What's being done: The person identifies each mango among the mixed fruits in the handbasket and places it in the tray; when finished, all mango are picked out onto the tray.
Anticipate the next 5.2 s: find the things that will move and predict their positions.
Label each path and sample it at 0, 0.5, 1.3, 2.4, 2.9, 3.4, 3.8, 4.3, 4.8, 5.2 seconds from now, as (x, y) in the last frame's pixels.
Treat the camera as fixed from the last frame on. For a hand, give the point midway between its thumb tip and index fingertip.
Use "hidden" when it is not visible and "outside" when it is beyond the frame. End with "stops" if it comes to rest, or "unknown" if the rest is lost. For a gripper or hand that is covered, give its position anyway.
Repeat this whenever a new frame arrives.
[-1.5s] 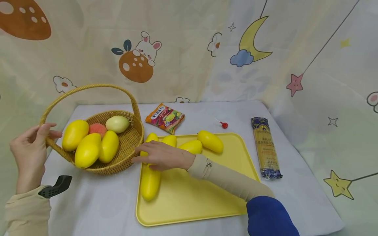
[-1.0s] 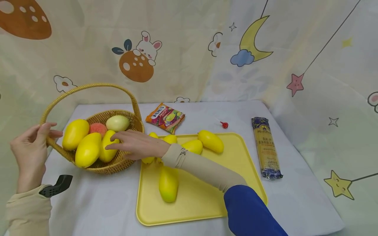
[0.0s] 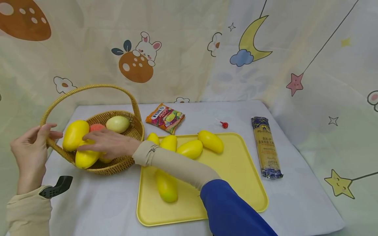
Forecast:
yellow mango: (88, 153) (87, 152) (98, 152) (162, 161) (175, 170) (180, 173) (179, 179) stops
right hand: (88, 153) (80, 158) (92, 157) (158, 167) (175, 175) (178, 180) (176, 188) (177, 185) (177, 183) (172, 177)

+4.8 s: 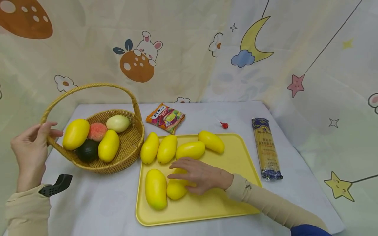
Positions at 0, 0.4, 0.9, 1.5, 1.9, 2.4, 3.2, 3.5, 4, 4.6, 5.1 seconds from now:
yellow mango: (109, 146) (109, 146) (109, 146) (109, 146) (108, 147) (108, 148) (111, 149) (109, 145) (121, 151) (166, 159) (188, 171)
right hand: (177, 183) (172, 177) (153, 160) (124, 146) (109, 143) (103, 149) (109, 150) (106, 146) (119, 151) (165, 160) (187, 172)

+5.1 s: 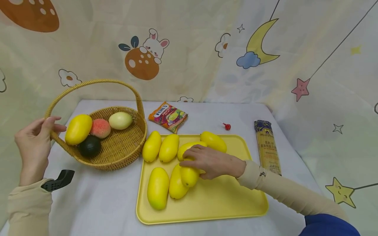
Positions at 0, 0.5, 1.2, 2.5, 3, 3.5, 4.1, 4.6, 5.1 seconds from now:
yellow mango: (190, 171) (199, 177) (198, 180) (196, 176) stops
right hand: (190, 172) (198, 176) (195, 175) (131, 141) (109, 131) (85, 127) (77, 132) (75, 133) (81, 132)

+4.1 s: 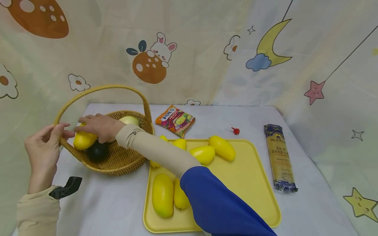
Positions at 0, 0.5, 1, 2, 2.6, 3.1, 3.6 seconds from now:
yellow mango: (86, 136) (86, 137) (90, 137) (136, 143) (186, 153) (218, 169) (221, 178)
right hand: (85, 136) (83, 137) (89, 136) (134, 140) (185, 152) (219, 168) (222, 176)

